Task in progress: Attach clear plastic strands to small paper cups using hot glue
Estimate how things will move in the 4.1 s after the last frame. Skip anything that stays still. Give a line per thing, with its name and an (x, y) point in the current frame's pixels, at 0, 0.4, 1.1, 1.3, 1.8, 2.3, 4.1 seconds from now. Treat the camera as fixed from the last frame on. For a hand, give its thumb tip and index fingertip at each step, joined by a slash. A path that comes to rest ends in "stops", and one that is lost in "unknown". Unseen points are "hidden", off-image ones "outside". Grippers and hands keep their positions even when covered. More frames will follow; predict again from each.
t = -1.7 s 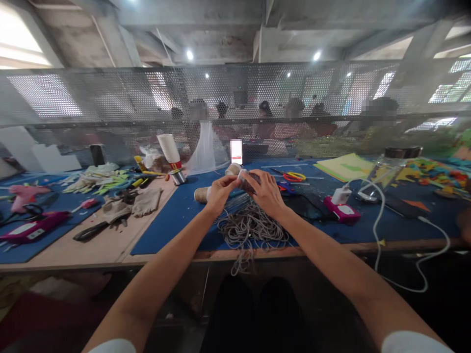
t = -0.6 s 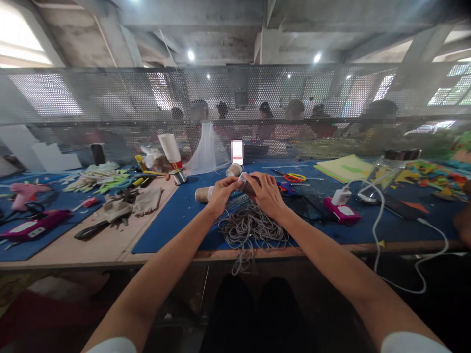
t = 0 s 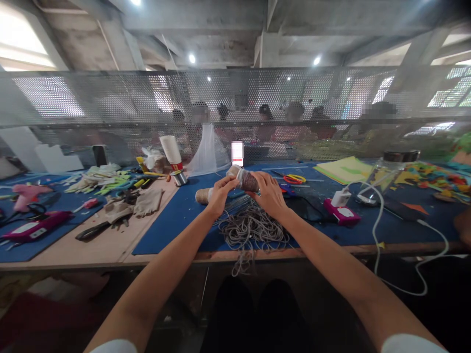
dark brown paper cup with white rim: (247, 180) (248, 181) (248, 182) (250, 182) (253, 179) (255, 177) (259, 175)
tan paper cup with white rim: (204, 196) (204, 196) (204, 196) (204, 196) (204, 196) (215, 195) (241, 187)
left hand: (240, 180)/(241, 180) (243, 184)/(242, 184) (240, 181)/(239, 183) (245, 184)/(242, 184) (242, 182)/(243, 177) (217, 204)/(221, 186) (235, 177)/(247, 178)
right hand: (249, 191)/(251, 172) (253, 191)/(249, 174) (250, 191)/(249, 172) (249, 192)/(250, 172) (253, 188)/(255, 169) (253, 186)/(257, 167) (266, 171)/(260, 173)

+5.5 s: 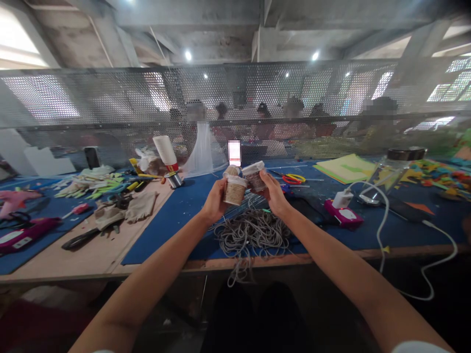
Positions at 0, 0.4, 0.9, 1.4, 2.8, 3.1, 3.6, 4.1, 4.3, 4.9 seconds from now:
dark brown paper cup with white rim: (255, 177) (258, 176) (259, 174) (260, 174) (252, 176) (250, 178) (247, 181) stops
tan paper cup with white rim: (235, 190) (237, 187) (241, 183) (241, 184) (212, 185) (207, 186) stops
left hand: (229, 178)/(241, 179) (230, 176)/(237, 176) (234, 179)/(235, 179) (230, 177)/(234, 176) (211, 184)/(210, 179) (221, 179)/(222, 174) (239, 184)/(239, 181) stops
right hand: (262, 172)/(255, 175) (267, 168)/(256, 172) (270, 167)/(256, 171) (271, 166)/(257, 170) (248, 183)/(257, 171) (245, 187)/(257, 170) stops

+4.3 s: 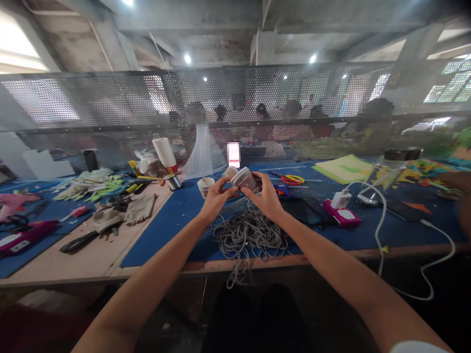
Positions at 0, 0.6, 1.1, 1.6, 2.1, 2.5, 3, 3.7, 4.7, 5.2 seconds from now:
dark brown paper cup with white rim: (244, 181) (244, 183) (244, 190) (245, 196) (242, 199) (242, 200) (241, 199) (242, 199) (245, 194) (245, 192)
left hand: (238, 188)/(238, 181) (240, 187)/(238, 184) (241, 191)/(240, 187) (243, 194)/(243, 190) (241, 193)/(242, 193) (242, 193)/(243, 193) (240, 192)/(241, 192) (239, 191)/(239, 192) (242, 193)/(240, 188) (239, 189)/(238, 186)
right hand: (243, 189)/(252, 173) (244, 188)/(250, 176) (250, 186)/(246, 183) (248, 190)/(243, 193) (249, 191)/(246, 194) (248, 192)/(245, 192) (248, 192)/(246, 194) (249, 191)/(247, 193) (249, 186)/(246, 180) (250, 183)/(247, 178)

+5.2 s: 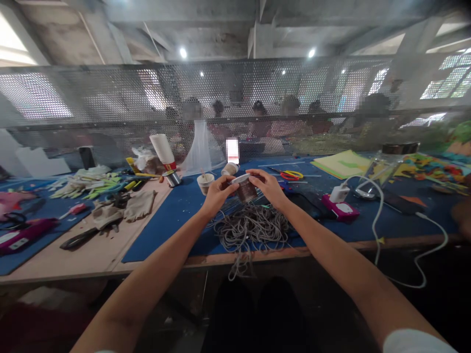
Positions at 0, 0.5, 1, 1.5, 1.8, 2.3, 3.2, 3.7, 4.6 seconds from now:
blue hot glue gun: (284, 185) (284, 185) (284, 185) (284, 185) (284, 185) (284, 185) (284, 185) (280, 185) (273, 160)
left hand: (239, 184)/(238, 182) (241, 188)/(238, 178) (241, 186)/(239, 181) (242, 185)/(240, 185) (242, 186)/(241, 186) (243, 188)/(242, 189) (233, 179)/(232, 183) stops
right hand: (250, 177)/(246, 173) (252, 175)/(248, 172) (252, 177)/(247, 174) (249, 181)/(248, 181) (247, 184)/(247, 183) (248, 184)/(247, 184) (287, 170)/(285, 171) (280, 187)/(288, 188) (276, 169)/(278, 174)

